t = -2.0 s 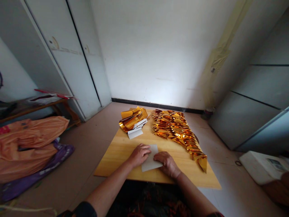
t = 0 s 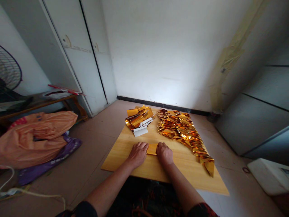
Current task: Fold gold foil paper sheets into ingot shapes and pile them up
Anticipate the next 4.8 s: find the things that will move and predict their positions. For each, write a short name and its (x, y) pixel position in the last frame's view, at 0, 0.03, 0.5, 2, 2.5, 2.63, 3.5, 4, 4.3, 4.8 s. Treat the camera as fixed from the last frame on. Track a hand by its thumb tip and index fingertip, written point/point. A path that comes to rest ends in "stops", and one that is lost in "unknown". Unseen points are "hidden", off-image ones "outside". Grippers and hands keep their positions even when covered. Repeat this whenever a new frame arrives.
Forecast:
left hand: (145, 151)/(150, 145) (145, 151)/(150, 145) (146, 155)/(152, 150) (152, 171)/(156, 152) (144, 171)/(150, 155) (144, 172)/(150, 155) (150, 155)/(151, 153) (148, 147)/(148, 151) (148, 143)/(149, 144) (148, 144)/(149, 141)
right hand: (159, 146)/(159, 148) (159, 146)/(159, 148) (159, 147)/(159, 148) (159, 154)/(156, 155) (156, 153)/(157, 154) (153, 153)/(157, 154) (166, 154)/(162, 153) (161, 151)/(159, 151) (161, 145)/(160, 145) (161, 144)/(161, 146)

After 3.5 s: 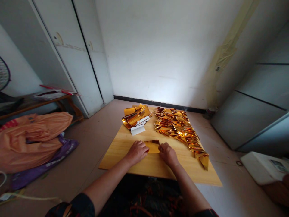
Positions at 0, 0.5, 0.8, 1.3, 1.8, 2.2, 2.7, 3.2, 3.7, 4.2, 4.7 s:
left hand: (147, 153)/(149, 151) (146, 145)/(145, 149) (146, 141)/(146, 142) (145, 142)/(146, 139) (145, 143)/(147, 141) (147, 143)/(147, 145) (146, 148)/(148, 149) (144, 149)/(148, 149) (143, 149)/(147, 150) (143, 150)/(147, 150) (145, 151)/(148, 154)
right hand: (163, 151)/(159, 150) (158, 148)/(156, 148) (158, 142)/(157, 143) (158, 142)/(158, 143) (158, 142)/(158, 143) (159, 143)/(158, 142) (156, 144)/(156, 144) (152, 146)/(156, 144) (163, 144)/(160, 142) (160, 146)/(158, 144) (161, 148)/(158, 145)

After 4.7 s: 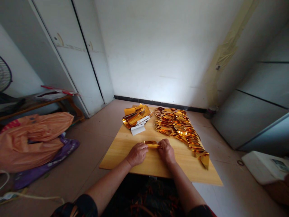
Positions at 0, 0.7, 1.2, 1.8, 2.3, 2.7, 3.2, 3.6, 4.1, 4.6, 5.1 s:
left hand: (146, 151)/(148, 154) (147, 146)/(150, 146) (147, 145)/(149, 146) (147, 146)/(148, 146) (147, 149)/(149, 151) (145, 153)/(148, 153) (143, 152)/(147, 153) (144, 151)/(147, 151) (147, 150)/(149, 151) (148, 151)/(149, 150) (147, 152)/(149, 145)
right hand: (162, 148)/(158, 145) (159, 147)/(158, 150) (159, 147)/(159, 147) (160, 146)/(160, 146) (157, 145)/(157, 146) (151, 148)/(156, 145) (163, 148)/(160, 147) (161, 148)/(159, 146) (161, 148)/(159, 149) (161, 151)/(161, 145) (161, 151)/(158, 149)

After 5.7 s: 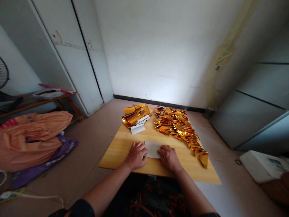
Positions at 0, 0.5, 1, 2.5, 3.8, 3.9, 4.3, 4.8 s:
left hand: (146, 157)/(148, 154) (148, 150)/(147, 154) (148, 150)/(147, 154) (148, 154)/(150, 154) (152, 155)/(152, 155) (151, 156)/(152, 155) (150, 160)/(152, 157) (149, 161)/(152, 157)
right hand: (162, 154)/(158, 154) (158, 148)/(157, 140) (156, 148)/(154, 146) (161, 155)/(158, 150) (159, 160)/(156, 155) (159, 158)/(156, 156) (157, 153)/(157, 155) (157, 153)/(158, 154)

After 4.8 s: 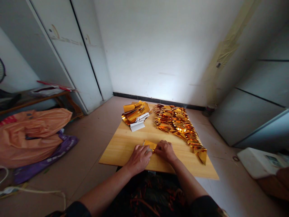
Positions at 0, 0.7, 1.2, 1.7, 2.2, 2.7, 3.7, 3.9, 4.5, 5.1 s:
left hand: (149, 157)/(152, 154) (150, 157)/(153, 155) (149, 157)/(153, 155) (149, 157)/(153, 155) (147, 152)/(150, 153) (148, 148)/(149, 149) (149, 155)/(149, 153) (150, 152)/(149, 153) (149, 150)/(148, 153) (148, 151)/(149, 153)
right hand: (156, 150)/(157, 150) (159, 149)/(156, 149) (155, 149)/(157, 149) (156, 149)/(157, 149) (158, 150)/(155, 151) (152, 154)/(150, 154) (153, 155)/(151, 153) (154, 154)/(151, 153) (153, 153)/(151, 152) (152, 152)/(151, 152)

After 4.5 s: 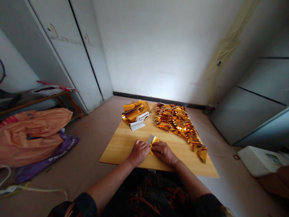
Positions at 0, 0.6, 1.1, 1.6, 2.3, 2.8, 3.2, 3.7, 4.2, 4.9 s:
left hand: (150, 148)/(149, 152) (148, 150)/(149, 152) (145, 153)/(149, 152) (145, 152)/(148, 152) (145, 152)/(150, 151) (145, 152)/(150, 151) (145, 152)/(150, 151) (146, 153)/(150, 151) (146, 153)/(150, 152) (147, 146)/(147, 147)
right hand: (154, 152)/(151, 151) (152, 151)/(151, 151) (152, 148)/(152, 150) (152, 147)/(153, 151) (152, 146)/(153, 148) (152, 146)/(153, 148) (152, 146)/(153, 147) (152, 146)/(154, 147) (155, 146)/(154, 146) (152, 150)/(153, 152)

